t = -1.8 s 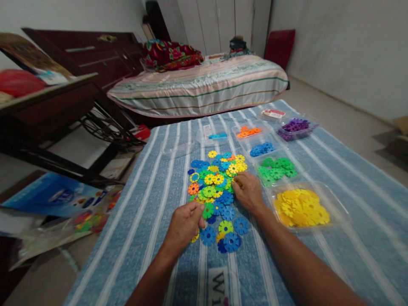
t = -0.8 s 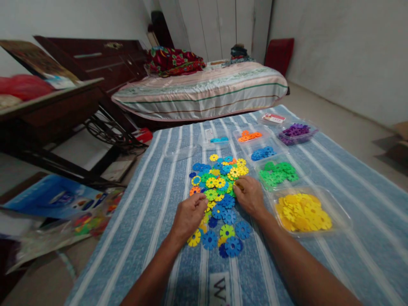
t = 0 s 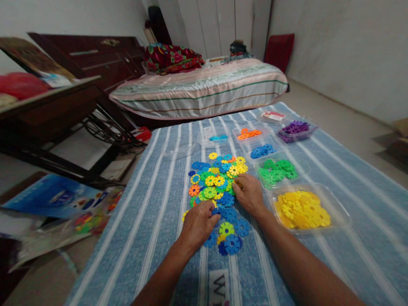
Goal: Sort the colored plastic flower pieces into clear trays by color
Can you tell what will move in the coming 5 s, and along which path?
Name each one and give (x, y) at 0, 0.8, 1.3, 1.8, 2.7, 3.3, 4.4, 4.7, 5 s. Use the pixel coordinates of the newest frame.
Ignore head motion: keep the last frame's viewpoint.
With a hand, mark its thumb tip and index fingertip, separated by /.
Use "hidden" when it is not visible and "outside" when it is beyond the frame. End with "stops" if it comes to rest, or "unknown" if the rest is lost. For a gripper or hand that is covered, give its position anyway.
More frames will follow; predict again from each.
large blue flower piece: (233, 244) (233, 244) (233, 244) (233, 244) (233, 244) (234, 244) (246, 153) (257, 136) hidden
left hand: (216, 216)/(215, 217) (242, 166)/(238, 162) (224, 183)/(224, 184) (249, 172)/(247, 169) (240, 169)/(239, 171) (231, 249)/(227, 244) (246, 148)/(241, 151) (253, 139)/(248, 143) (224, 172)/(220, 176)

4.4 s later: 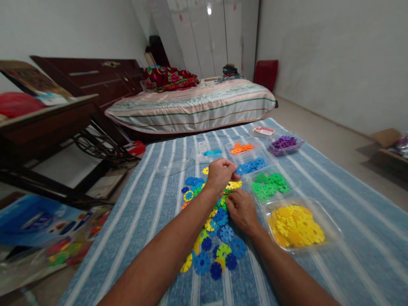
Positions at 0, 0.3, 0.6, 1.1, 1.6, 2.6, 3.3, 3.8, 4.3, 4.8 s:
large blue flower piece: (240, 170) (249, 153) hidden hidden hidden hidden hidden hidden hidden hidden
large blue flower piece: (202, 263) (202, 263) (202, 263) (204, 263) (204, 265) (223, 218) hidden hidden hidden hidden
light blue flower piece: (226, 234) (226, 234) (226, 234) (226, 234) (226, 234) (226, 234) (229, 232) (223, 219) hidden hidden
left hand: (239, 165)/(235, 168) (246, 156)/(241, 160) (219, 189)/(215, 194) (198, 265)/(197, 265) (203, 264)/(196, 269) (224, 213)/(222, 216) (228, 239)/(228, 232) (230, 212)/(219, 215) (239, 184)/(236, 187) (241, 255)/(242, 244)

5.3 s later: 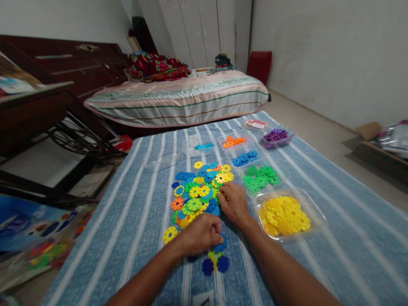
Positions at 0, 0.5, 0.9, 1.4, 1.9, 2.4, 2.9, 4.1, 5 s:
large blue flower piece: (220, 243) (235, 154) hidden hidden hidden hidden hidden hidden hidden
dark blue flower piece: (208, 266) (208, 266) (208, 266) (208, 266) (208, 266) (201, 267) (181, 267) stops
left hand: (222, 241)/(217, 239) (233, 158)/(225, 153) (212, 190)/(210, 192) (211, 225)/(214, 217) (205, 253)/(207, 240) (206, 263)/(206, 251) (187, 261)/(187, 252) (184, 264)/(187, 256) (184, 264)/(187, 255)

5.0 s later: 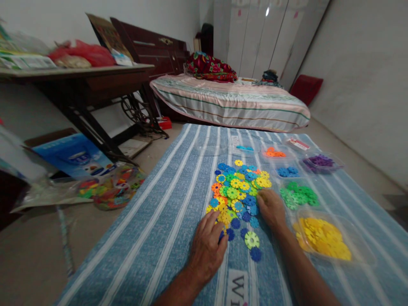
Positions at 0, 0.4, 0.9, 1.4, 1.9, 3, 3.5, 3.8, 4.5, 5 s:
clear plastic tray: (211, 150) (211, 150) (211, 150) (211, 150) (209, 149) (198, 167) (200, 174) stops
left hand: (222, 234)/(225, 228) (222, 233)/(225, 228) (221, 235)/(225, 227) (222, 228)/(226, 221) (209, 155)/(209, 150) (200, 179)/(198, 174) (206, 195)/(204, 189) (216, 208)/(217, 203) (239, 230)/(236, 227) (239, 227)/(239, 231)
right hand: (259, 196)/(256, 195) (258, 197)/(255, 197) (258, 190)/(254, 193) stops

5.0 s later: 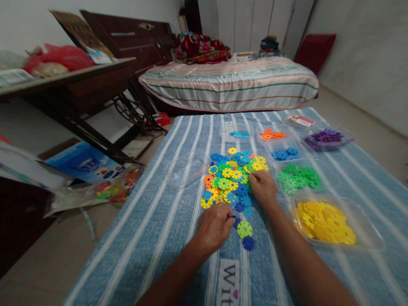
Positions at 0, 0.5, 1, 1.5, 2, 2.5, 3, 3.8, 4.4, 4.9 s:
dark blue flower piece: (230, 215) (197, 176) (184, 177) (184, 179) (184, 179) (184, 179) hidden hidden hidden hidden
dark blue flower piece: (237, 224) (237, 224) (237, 224) (237, 224) (240, 223) (234, 217) (184, 175) hidden hidden hidden
dark blue flower piece: (211, 227) (211, 227) (211, 227) (211, 227) (211, 227) (211, 227) (211, 227) (212, 226) (211, 222) (185, 168)
left hand: (231, 219)/(231, 222) (195, 176)/(196, 180) (181, 177)/(184, 178) (220, 210)/(218, 216) (236, 229)/(237, 223) (231, 216)/(230, 219) (181, 174)/(184, 177) (213, 229)/(212, 225) (213, 218)/(211, 230) (184, 170)/(186, 171)

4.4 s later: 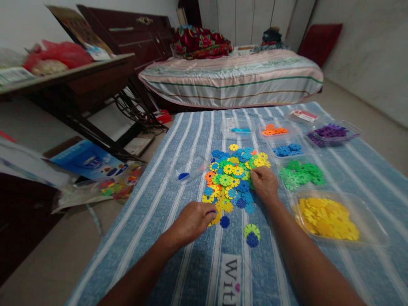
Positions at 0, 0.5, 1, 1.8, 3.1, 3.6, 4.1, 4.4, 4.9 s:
dark blue flower piece: (212, 218) (185, 164) (185, 175) hidden hidden hidden hidden hidden hidden
dark blue flower piece: (252, 240) (252, 240) (252, 240) (252, 240) (252, 240) (257, 240) (247, 216) (241, 201) (244, 204)
left hand: (214, 213)/(213, 225) (185, 167)/(187, 167) (182, 175)/(182, 176) (225, 225)/(224, 222) (192, 170)/(192, 174) (256, 247)/(251, 238) (246, 219)/(243, 223) (241, 206)/(241, 200) (241, 207)/(238, 209)

